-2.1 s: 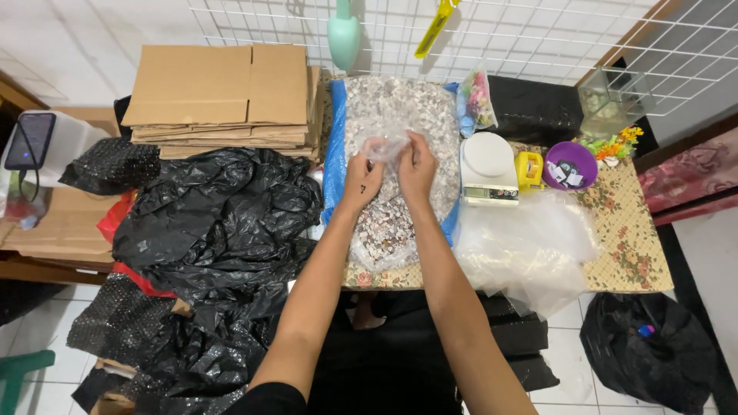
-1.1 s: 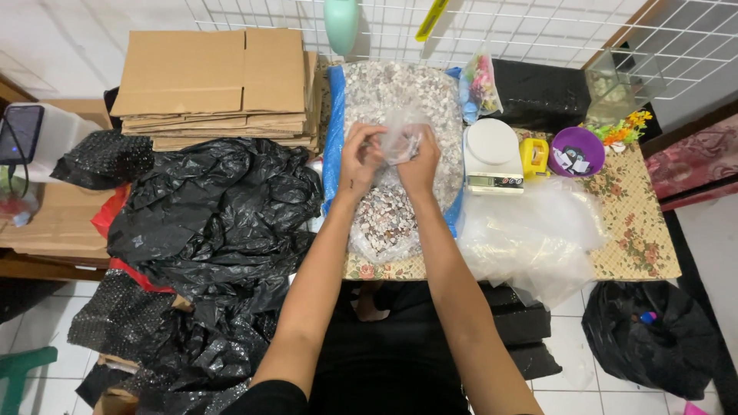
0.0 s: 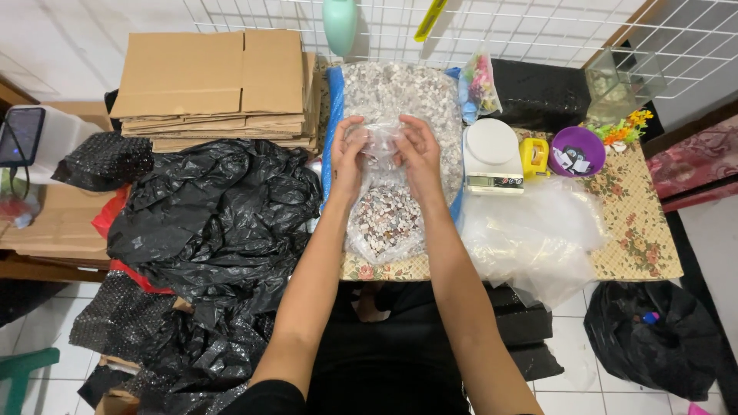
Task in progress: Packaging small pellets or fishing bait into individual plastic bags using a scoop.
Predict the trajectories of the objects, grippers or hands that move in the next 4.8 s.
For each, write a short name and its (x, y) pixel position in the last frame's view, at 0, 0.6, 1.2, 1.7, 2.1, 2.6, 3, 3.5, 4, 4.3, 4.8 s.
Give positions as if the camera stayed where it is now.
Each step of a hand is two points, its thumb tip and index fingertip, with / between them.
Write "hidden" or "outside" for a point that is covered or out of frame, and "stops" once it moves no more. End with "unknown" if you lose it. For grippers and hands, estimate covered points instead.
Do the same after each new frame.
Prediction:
left hand: (365, 133)/(364, 120) (349, 127)/(363, 131) (385, 144)/(386, 143) (373, 145)/(360, 112) (386, 142)/(396, 128) (372, 114)/(372, 119) (369, 140)/(394, 129) (335, 89)/(340, 85) (371, 131)/(373, 130) (377, 112)/(361, 80) (382, 127)/(367, 91)
right hand: (398, 137)/(401, 120) (374, 157)/(374, 141) (397, 132)/(409, 126) (394, 141)/(395, 146) (394, 143)/(393, 137) (386, 141)/(395, 151) (395, 154)/(407, 161) (418, 148)/(421, 155) (414, 154)/(415, 158) (405, 155)/(413, 152) (412, 150)/(414, 151)

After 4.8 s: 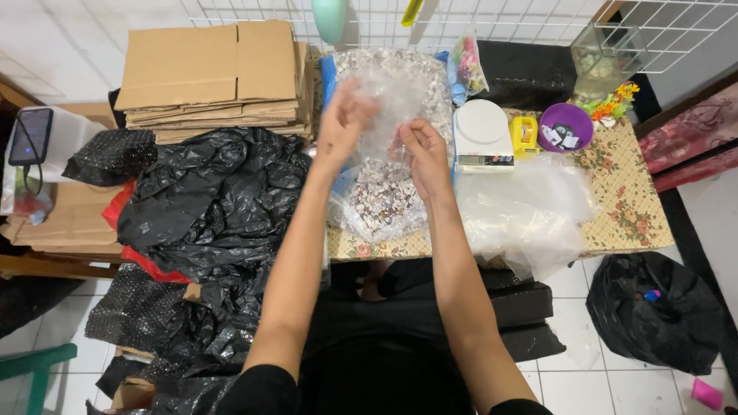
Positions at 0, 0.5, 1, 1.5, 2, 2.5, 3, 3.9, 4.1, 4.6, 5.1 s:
small clear plastic bag of pellets: (384, 115) (372, 118) (388, 120) (368, 139) (388, 118) (384, 123) (383, 128) (371, 129) (370, 130) (390, 129) (381, 126)
left hand: (372, 107)/(357, 74) (352, 101)/(364, 108) (369, 119)/(375, 122) (349, 131)/(357, 125) (387, 142)/(368, 106) (380, 130)/(375, 137) (380, 132)/(368, 121) (357, 122)/(358, 118) (348, 123)/(355, 114) (376, 132)/(369, 113) (374, 126)/(359, 103)
right hand: (402, 129)/(404, 131) (385, 142)/(390, 142) (404, 123)/(405, 118) (397, 151)/(383, 121) (408, 126)/(409, 119) (385, 135)/(396, 124) (391, 131)/(398, 116) (383, 141)/(408, 104) (370, 159)/(387, 113) (402, 128)/(414, 124) (387, 135)/(393, 113)

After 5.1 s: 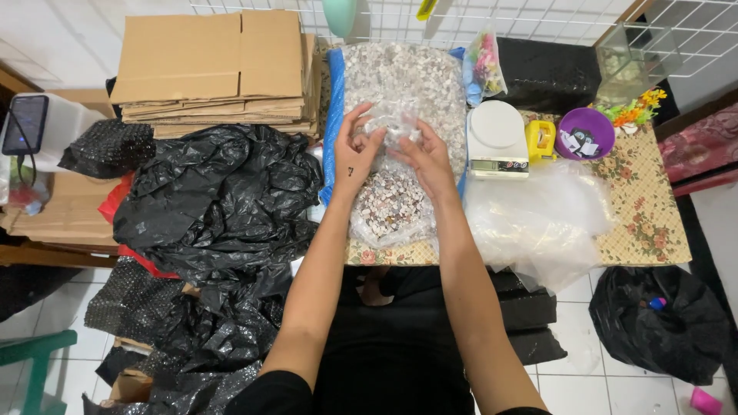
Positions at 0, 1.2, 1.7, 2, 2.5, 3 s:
small clear plastic bag of pellets: (390, 128) (402, 141) (393, 143) (389, 132) (394, 130) (393, 138)
left hand: (382, 127)/(367, 102) (408, 146)/(400, 122) (384, 127)/(387, 119) (382, 129)/(367, 99) (389, 131)/(379, 105) (387, 133)/(386, 129)
right hand: (396, 138)/(403, 113) (423, 124)/(423, 125) (412, 126)/(417, 125) (391, 142)/(424, 104) (401, 134)/(413, 113) (402, 131)/(406, 120)

